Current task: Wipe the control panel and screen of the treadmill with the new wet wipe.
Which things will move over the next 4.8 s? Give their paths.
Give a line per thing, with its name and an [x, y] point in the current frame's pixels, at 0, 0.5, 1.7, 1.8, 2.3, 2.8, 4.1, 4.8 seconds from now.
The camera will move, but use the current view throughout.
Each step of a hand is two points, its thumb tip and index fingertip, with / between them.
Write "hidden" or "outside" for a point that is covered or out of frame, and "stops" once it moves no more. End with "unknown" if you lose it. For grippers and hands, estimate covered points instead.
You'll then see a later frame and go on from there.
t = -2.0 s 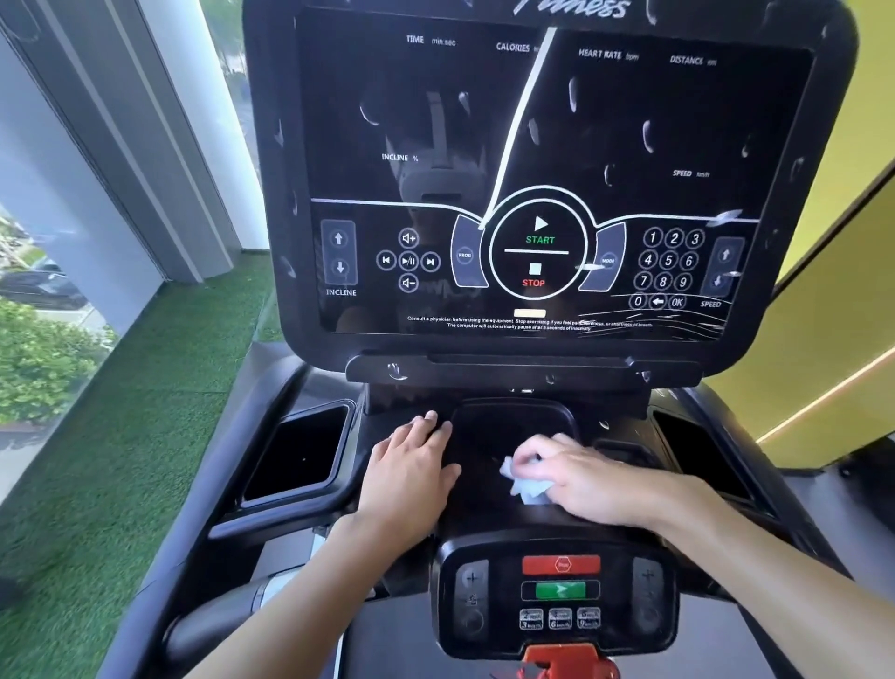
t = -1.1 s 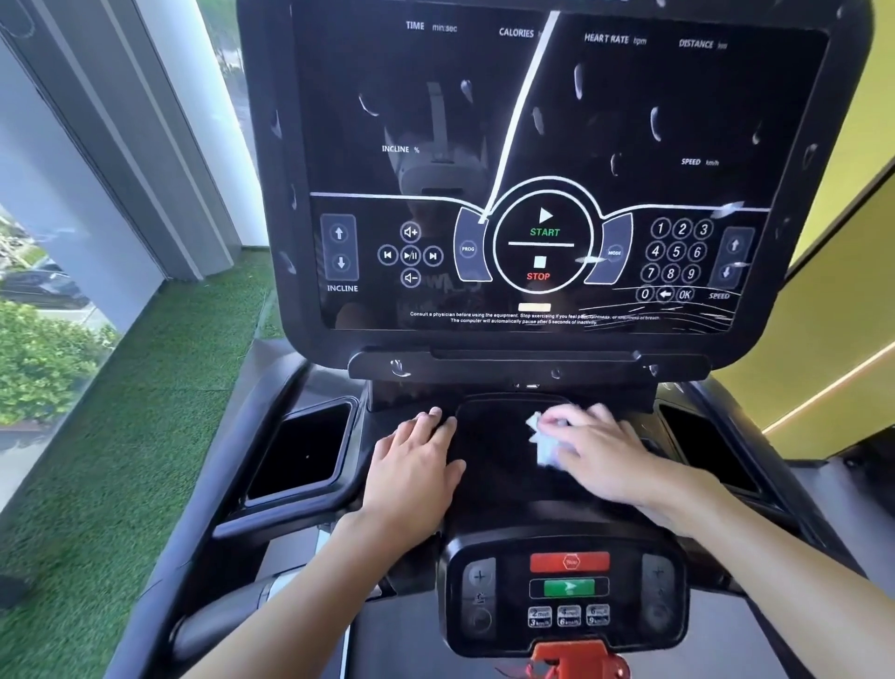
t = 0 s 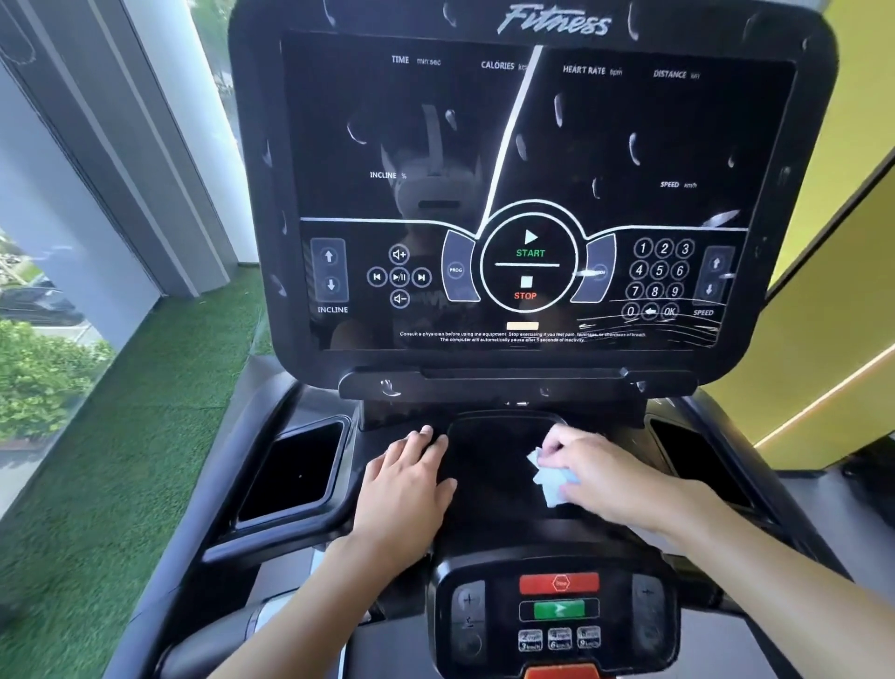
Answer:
white wet wipe: [551, 479] [543, 466] hidden hidden [558, 484] hidden [502, 445] [505, 489]
left hand: [452, 468]/[443, 421] [452, 465]/[443, 418] [418, 475]/[423, 414] [421, 475]/[424, 415] [411, 482]/[425, 417] [416, 480]/[426, 415] [414, 480]/[425, 414] [421, 479]/[426, 424]
right hand: [558, 484]/[546, 484] [537, 453]/[545, 452] [468, 488]/[467, 502] [474, 501]/[467, 518] [583, 489]/[589, 506] [480, 459]/[460, 440] [515, 462]/[496, 467] [511, 483]/[494, 482]

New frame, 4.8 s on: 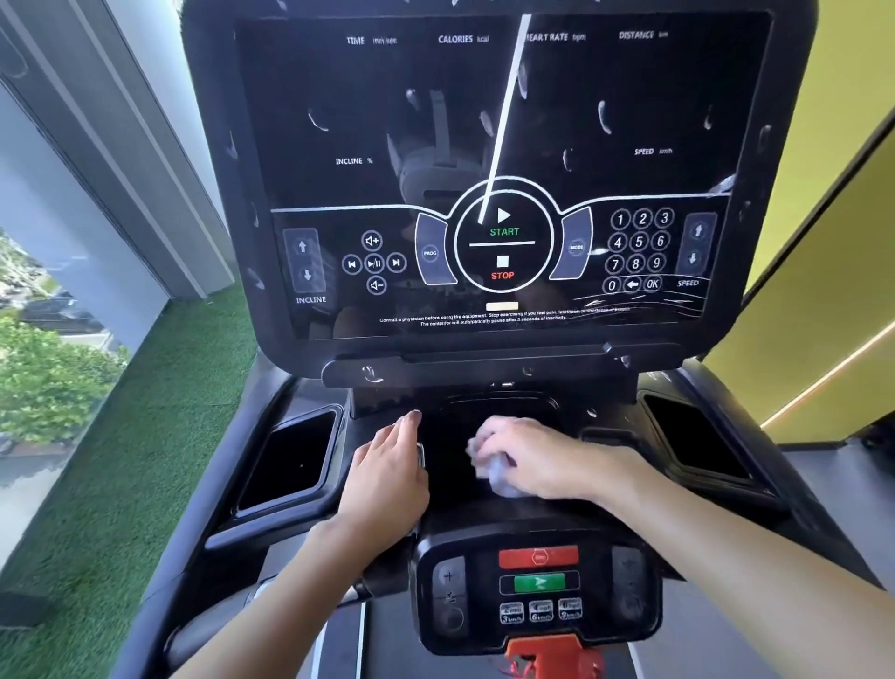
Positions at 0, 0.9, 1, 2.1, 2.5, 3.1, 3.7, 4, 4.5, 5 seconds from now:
white wet wipe: [495, 469] [587, 415] [590, 409] [655, 416] [633, 420] [628, 422] [566, 396] [612, 421] [573, 402] [623, 414]
left hand: [411, 463]/[415, 409] [557, 447]/[568, 405] [558, 449]/[567, 406] [560, 450]/[564, 405] [561, 452]/[564, 408] [563, 451]/[565, 408] [563, 448]/[557, 410] [562, 449]/[559, 404] [564, 451]/[560, 415] [562, 447]/[560, 421]
right hand: [501, 463]/[485, 463] [606, 434]/[589, 429] [613, 430]/[591, 423] [667, 417]/[660, 401] [644, 423]/[629, 430] [641, 420]/[643, 421] [573, 417]/[560, 408] [628, 432]/[612, 430] [582, 416]/[564, 402] [628, 414]/[626, 411]

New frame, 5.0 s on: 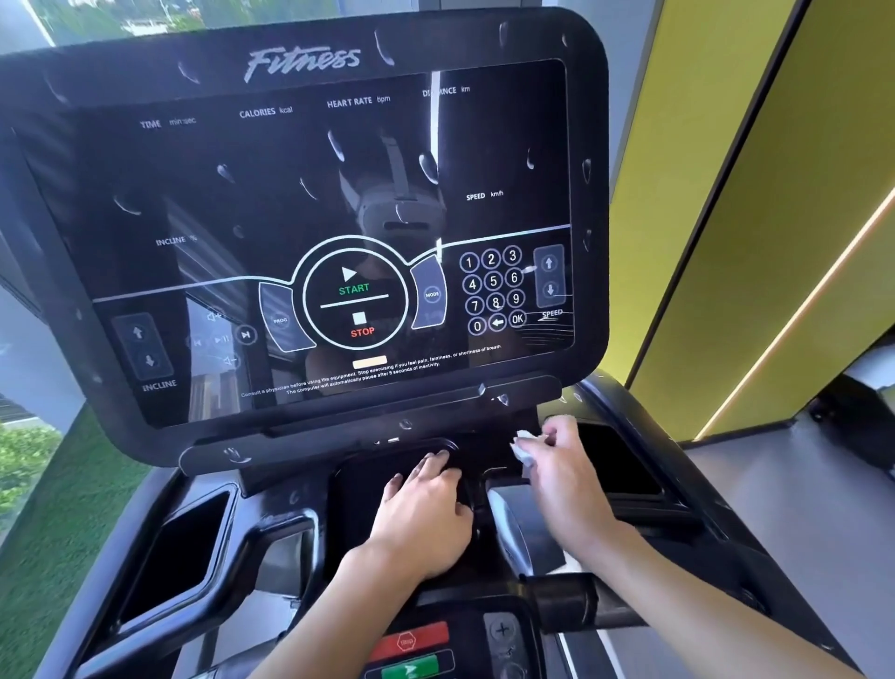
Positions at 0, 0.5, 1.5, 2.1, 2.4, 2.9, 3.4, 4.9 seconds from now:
white wet wipe: [524, 448] [525, 449] [523, 447] [575, 449] [584, 409] [559, 402] [552, 407] [560, 391]
left hand: [458, 497]/[461, 466] [455, 498]/[460, 463] [458, 500]/[462, 444] [498, 475]/[508, 443] [571, 460]/[565, 422] [553, 442]/[555, 394] [545, 454]/[552, 403] [550, 455]/[555, 398]
right hand: [528, 448]/[528, 444] [542, 459]/[524, 455] [537, 460]/[523, 464] [591, 453]/[568, 445] [603, 408]/[588, 402] [581, 405]/[568, 410] [571, 413]/[553, 409] [569, 391]/[553, 396]

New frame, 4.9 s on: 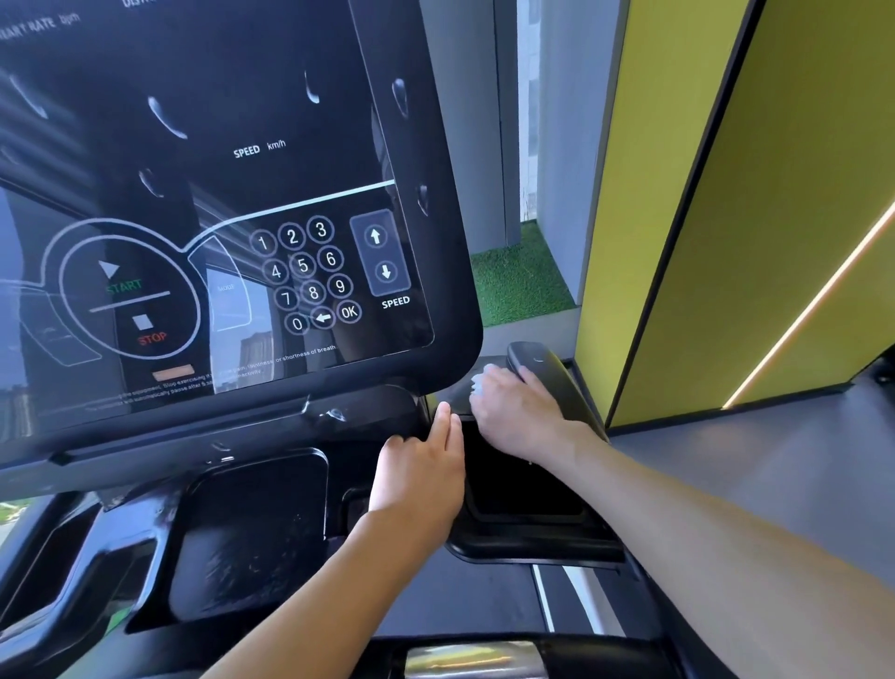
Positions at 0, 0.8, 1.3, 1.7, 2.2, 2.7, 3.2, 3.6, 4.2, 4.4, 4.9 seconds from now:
white wet wipe: [477, 384] [487, 378] [497, 402] [434, 394] [450, 394] [436, 409] [489, 529] [581, 517] [485, 378] [441, 405] [566, 524]
left hand: [447, 464]/[457, 396] [444, 457]/[448, 401] [446, 455]/[451, 406] [428, 468]/[431, 464] [418, 465]/[432, 465] [406, 462]/[428, 476] [412, 464]/[435, 474] [416, 466]/[436, 480] stops
right hand: [477, 386]/[478, 387] [507, 385]/[485, 380] [510, 413]/[497, 384] [441, 395]/[436, 408] [463, 392]/[465, 389] [444, 409]/[453, 430] [493, 525]/[491, 540] [645, 567]/[612, 556] [502, 376]/[496, 376] [458, 415]/[452, 424] [583, 525]/[579, 546]

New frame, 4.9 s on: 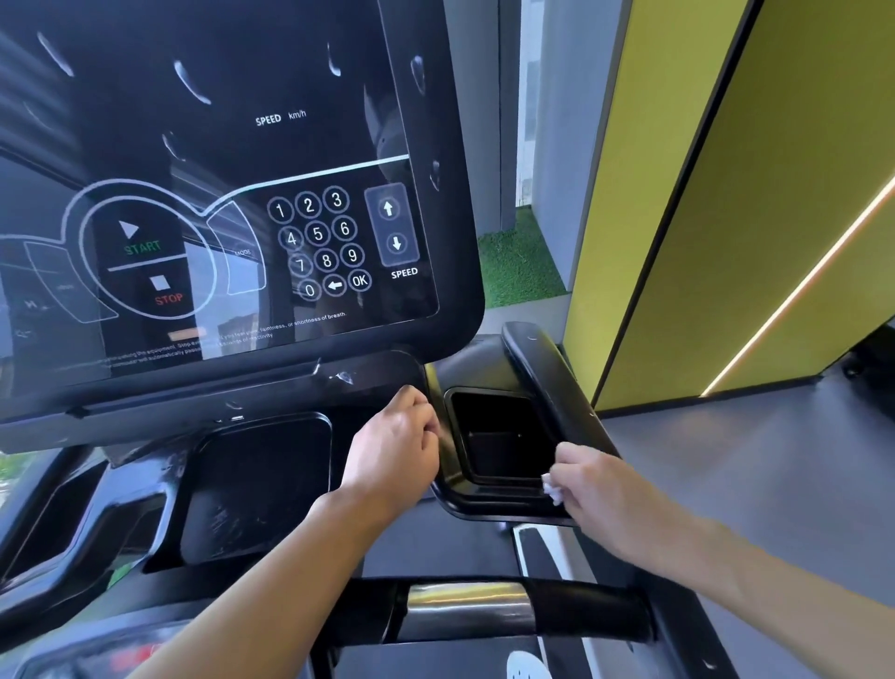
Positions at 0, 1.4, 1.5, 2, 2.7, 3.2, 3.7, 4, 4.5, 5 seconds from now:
white wet wipe: [552, 487] [489, 492] [529, 490] [528, 388] [375, 146] [420, 191] [422, 189] [425, 183] [432, 176] [416, 76]
left hand: [420, 425]/[431, 440] [415, 432]/[433, 429] [414, 433]/[434, 429] [454, 385]/[474, 390] [305, 131]/[367, 141] outside outside outside outside outside
right hand: [568, 488]/[564, 506] [505, 494]/[485, 503] [549, 492]/[533, 508] [545, 383]/[520, 384] [352, 154]/[346, 120] [463, 206]/[436, 202] [467, 199]/[433, 190] [469, 173]/[445, 191] [462, 177]/[449, 191] [437, 80]/[429, 83]

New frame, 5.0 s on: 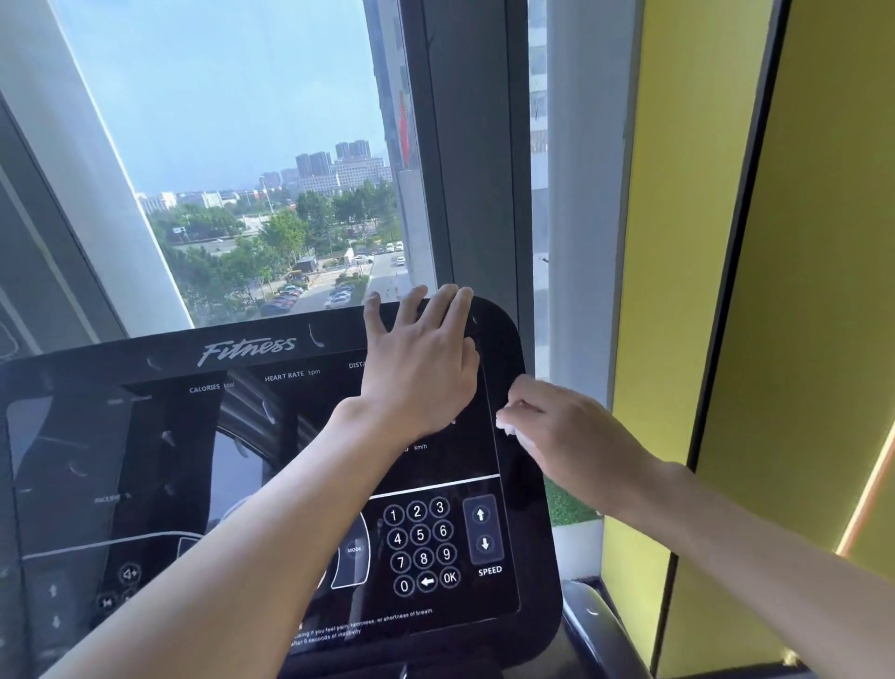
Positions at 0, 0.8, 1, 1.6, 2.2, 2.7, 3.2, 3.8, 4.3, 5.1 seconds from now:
white wet wipe: [506, 423] [541, 373] [519, 366] [466, 328] [489, 317] [430, 317] [432, 319] [343, 345] [309, 353] [306, 373]
left hand: [467, 335]/[462, 288] [445, 332]/[450, 267] [408, 327]/[422, 278] [400, 332]/[423, 280] [362, 335]/[379, 279] [344, 338]/[367, 283] [297, 372]/[318, 302] [256, 357]/[284, 294] [241, 366]/[267, 374] [249, 362]/[265, 380]
right hand: [521, 425]/[517, 430] [553, 389]/[543, 383] [525, 378]/[514, 358] [486, 337]/[470, 330] [502, 341]/[487, 309] [442, 335]/[426, 323] [449, 335]/[436, 324] [359, 355]/[339, 344] [333, 360]/[311, 350] [332, 368]/[307, 376]

